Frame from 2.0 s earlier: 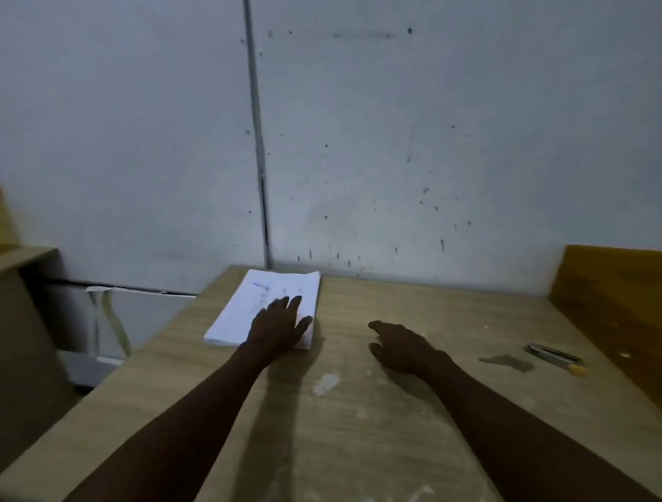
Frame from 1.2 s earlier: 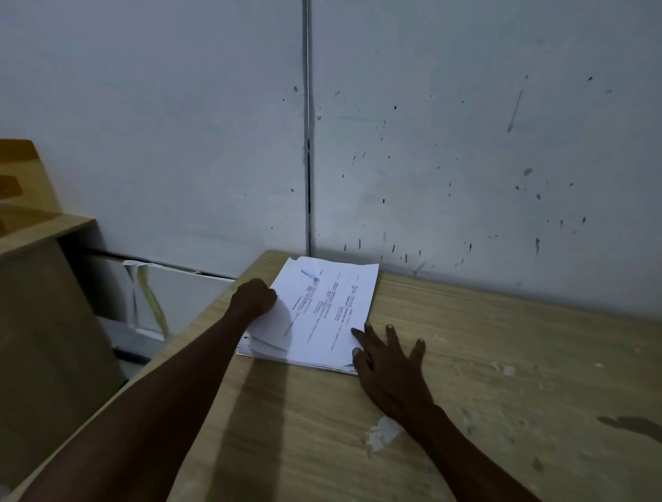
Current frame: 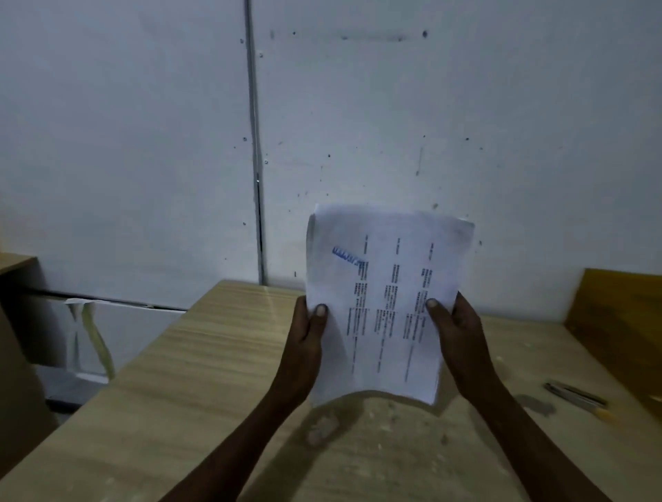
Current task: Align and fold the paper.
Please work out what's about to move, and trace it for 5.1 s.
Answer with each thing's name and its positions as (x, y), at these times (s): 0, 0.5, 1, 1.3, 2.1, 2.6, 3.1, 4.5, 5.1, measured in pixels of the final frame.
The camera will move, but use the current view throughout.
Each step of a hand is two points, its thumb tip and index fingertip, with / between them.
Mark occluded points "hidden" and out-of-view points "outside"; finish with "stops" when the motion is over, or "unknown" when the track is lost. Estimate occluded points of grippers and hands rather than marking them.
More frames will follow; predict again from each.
stack of printed white paper: (383, 303) (397, 323) (396, 324) (397, 326) (405, 325) (406, 325) (405, 324) (412, 327) (438, 452)
left hand: (322, 311)/(329, 297) (341, 258)/(321, 222) (346, 250)/(341, 223) (341, 248)/(341, 225) (352, 256)/(349, 234) (364, 261)/(357, 230) (361, 264)/(355, 233) (356, 260)/(357, 234) (370, 369)/(372, 348)
right hand: (429, 303)/(429, 283) (442, 315)/(435, 304) (442, 306)/(447, 299) (447, 303)/(448, 298) (457, 280)/(481, 230) (463, 274)/(470, 232) (465, 270)/(463, 232) (472, 267)/(467, 236) (465, 367)/(470, 333)

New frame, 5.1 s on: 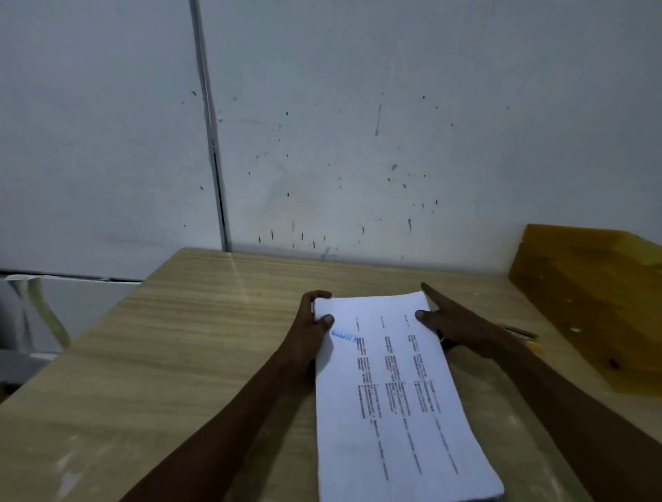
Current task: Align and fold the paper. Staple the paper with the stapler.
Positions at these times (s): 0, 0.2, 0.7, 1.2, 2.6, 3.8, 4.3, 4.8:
stack of printed white paper: (391, 385) (394, 388) (394, 388) (394, 385) (395, 387) (383, 273) (379, 281) (377, 284)
metal stapler with yellow tip: (520, 336) (520, 336) (520, 336) (520, 336) (497, 329) (477, 216) (478, 222) (466, 218)
left hand: (331, 319)/(332, 300) (337, 320)/(339, 301) (329, 313)/(337, 295) (326, 311)/(335, 295) (327, 309)/(335, 302) (330, 194)/(340, 181) (322, 205)/(331, 193) (326, 203)/(333, 197)
right hand: (417, 312)/(423, 283) (423, 324)/(416, 325) (423, 323)/(417, 323) (421, 317)/(413, 316) (507, 338)/(511, 334) (459, 208)/(452, 209) (458, 218)/(469, 184) (447, 221)/(451, 190)

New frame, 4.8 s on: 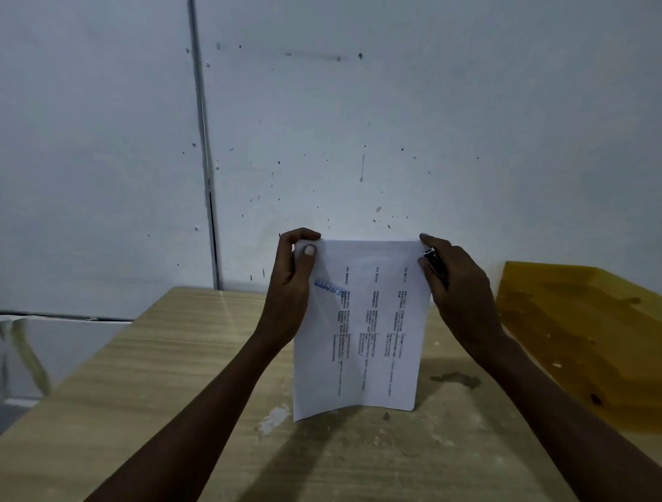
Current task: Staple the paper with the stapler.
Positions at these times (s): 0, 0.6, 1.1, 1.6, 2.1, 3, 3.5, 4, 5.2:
stack of printed white paper: (360, 324) (361, 327) (362, 318) (362, 322) (389, 409) (384, 431) stops
metal stapler with yellow tip: (435, 263) (437, 266) (439, 262) (434, 266) (427, 309) (374, 334) (369, 330) (355, 329) (322, 333)
left hand: (311, 248)/(318, 242) (316, 251)/(320, 242) (310, 254)/(317, 238) (316, 256)/(318, 240) (324, 324)/(327, 323) (325, 359)/(329, 358) (325, 358)/(328, 358) (325, 358)/(329, 359) (330, 353)/(316, 350)
right hand: (422, 264)/(425, 235) (425, 268)/(424, 236) (430, 264)/(425, 231) (426, 267)/(421, 235) (422, 316)/(410, 314) (381, 322)/(360, 326) (375, 325)/(354, 322) (360, 317)/(351, 317) (324, 327)/(325, 327)

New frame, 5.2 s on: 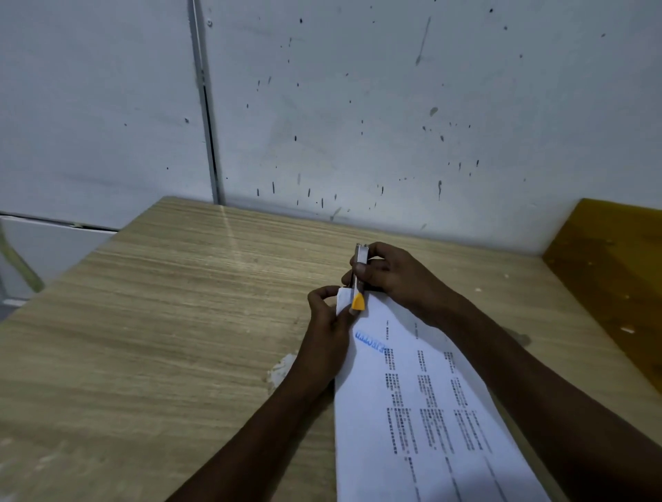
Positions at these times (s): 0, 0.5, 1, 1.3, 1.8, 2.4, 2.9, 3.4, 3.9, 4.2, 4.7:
stack of printed white paper: (422, 395) (424, 396) (426, 399) (419, 394) (415, 398) (418, 406) (417, 409) (417, 404) stops
metal stapler with yellow tip: (359, 277) (360, 280) (362, 278) (358, 278) (359, 277) (357, 279) (356, 280) (407, 253) (397, 328) (400, 332) (396, 334)
left hand: (361, 298)/(341, 291) (361, 301)/(355, 305) (371, 299)/(361, 311) (365, 300)/(355, 319) (364, 300)/(354, 319) (362, 302)/(354, 317) (367, 303)/(357, 314) (358, 315)/(359, 313) (361, 315)/(368, 310) (362, 314)/(369, 306) (358, 314)/(364, 309)
right hand: (356, 265)/(355, 265) (355, 266)/(354, 269) (357, 270)/(357, 273) (352, 270)/(352, 277) (354, 275)/(357, 284) (352, 275)/(353, 283) (353, 276)/(353, 284) (409, 243)/(399, 244) (387, 307)/(380, 313) stops

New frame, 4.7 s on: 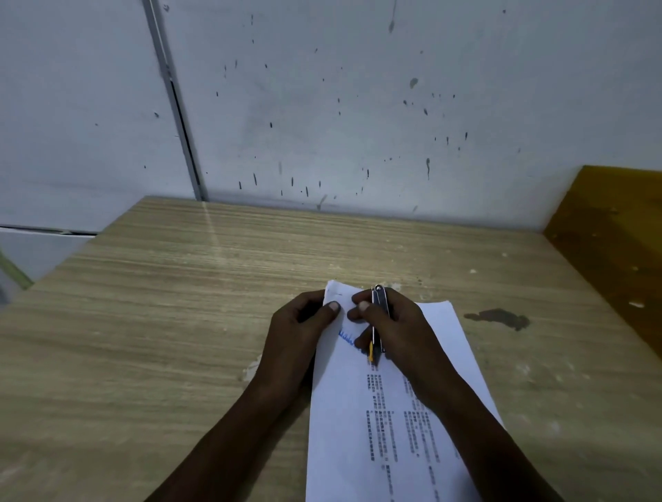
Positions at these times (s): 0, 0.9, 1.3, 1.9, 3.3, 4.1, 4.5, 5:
stack of printed white paper: (395, 398) (389, 398) (389, 393) (389, 393) (395, 395) (399, 392) (408, 395) (412, 395)
metal stapler with yellow tip: (376, 323) (386, 305) (389, 312) (389, 315) (402, 326) (385, 312) (505, 307) (546, 311)
left hand: (335, 304)/(343, 299) (332, 283)/(342, 301) (336, 283)/(340, 305) (336, 284)/(344, 307) (377, 317)/(367, 289) (336, 294)/(351, 306) (333, 306)/(339, 298) (333, 305)/(338, 280)
right hand: (364, 301)/(354, 301) (357, 294)/(359, 283) (362, 286)/(364, 284) (366, 289)/(366, 289) (372, 303)/(374, 313) (356, 288)/(357, 290) (499, 311)/(492, 301) (571, 303)/(579, 281)

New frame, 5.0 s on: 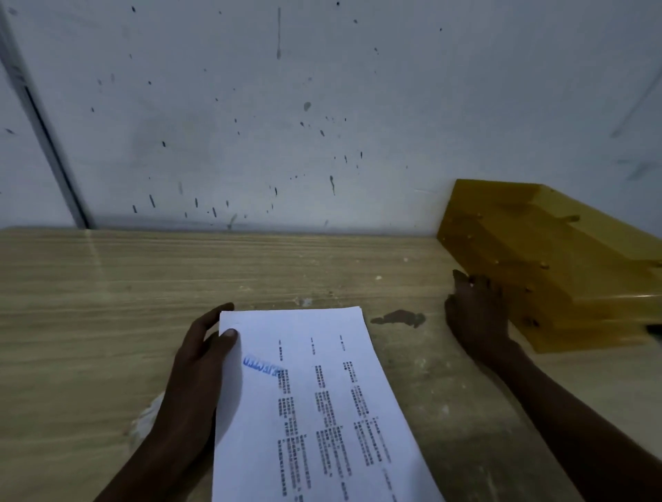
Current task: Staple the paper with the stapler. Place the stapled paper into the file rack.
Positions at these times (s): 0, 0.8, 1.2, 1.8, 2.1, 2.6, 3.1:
stack of printed white paper: (319, 409) (324, 309) (325, 301) (439, 304) (562, 273) (621, 274) (560, 228)
metal stapler with yellow tip: (435, 307) (483, 306) stops
left hand: (235, 331)/(238, 303) (197, 207)/(183, 136) (250, 343)/(247, 323) (375, 303)/(377, 298) (479, 269)/(475, 259) (606, 298)/(598, 291) (504, 284)/(511, 283)
right hand: (455, 297)/(460, 277) (408, 261)/(407, 233) (389, 310)/(388, 282) (477, 363)/(509, 255) (613, 355)/(569, 309) outside/(633, 300) (597, 256)/(569, 251)

